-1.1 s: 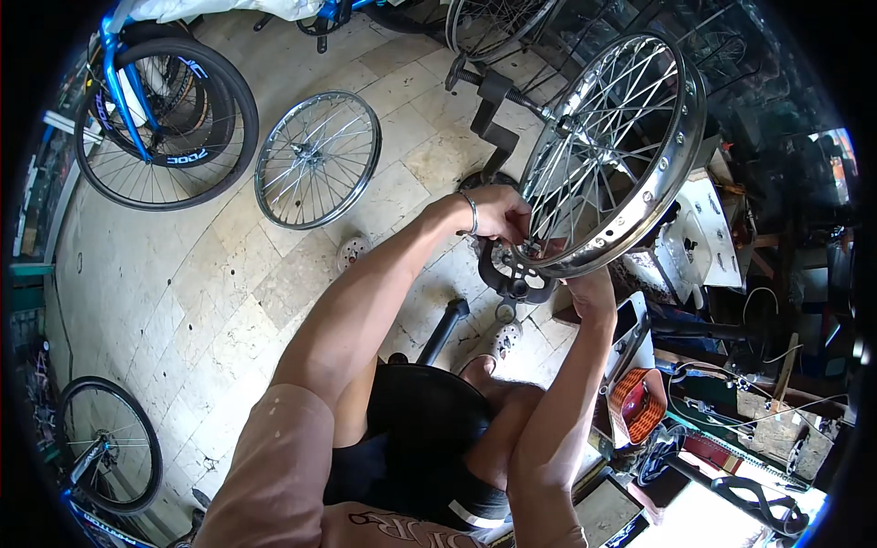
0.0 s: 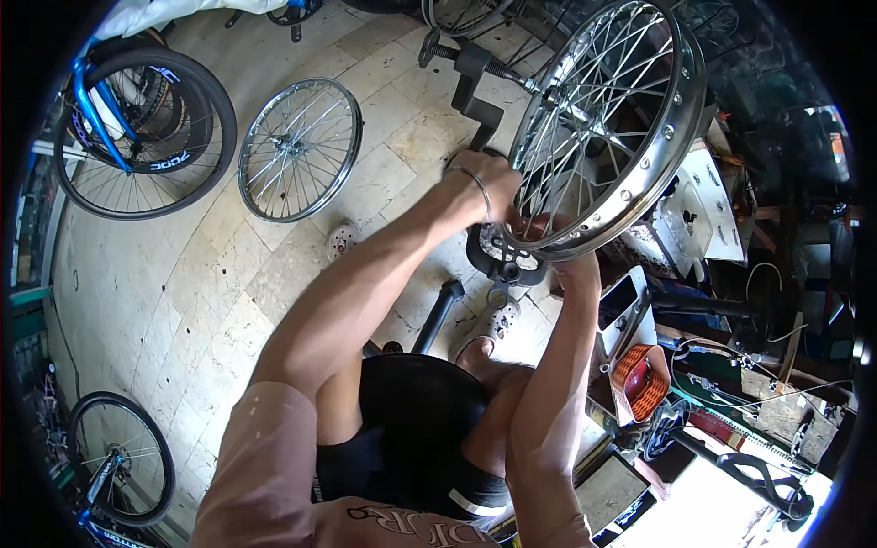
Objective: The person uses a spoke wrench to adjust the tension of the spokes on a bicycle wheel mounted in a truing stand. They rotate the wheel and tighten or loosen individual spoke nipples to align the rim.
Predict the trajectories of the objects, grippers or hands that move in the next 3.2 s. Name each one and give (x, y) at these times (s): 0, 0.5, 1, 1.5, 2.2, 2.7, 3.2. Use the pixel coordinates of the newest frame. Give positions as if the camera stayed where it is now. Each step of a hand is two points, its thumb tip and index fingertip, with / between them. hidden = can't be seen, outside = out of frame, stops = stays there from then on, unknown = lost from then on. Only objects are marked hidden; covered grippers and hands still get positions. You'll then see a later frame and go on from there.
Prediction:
left hand: (506, 208)/(494, 196) (498, 208)/(505, 205) (496, 211)/(503, 211) (483, 202)/(487, 198) (494, 210)/(499, 206) (503, 210)/(499, 213) (489, 202)/(502, 205)

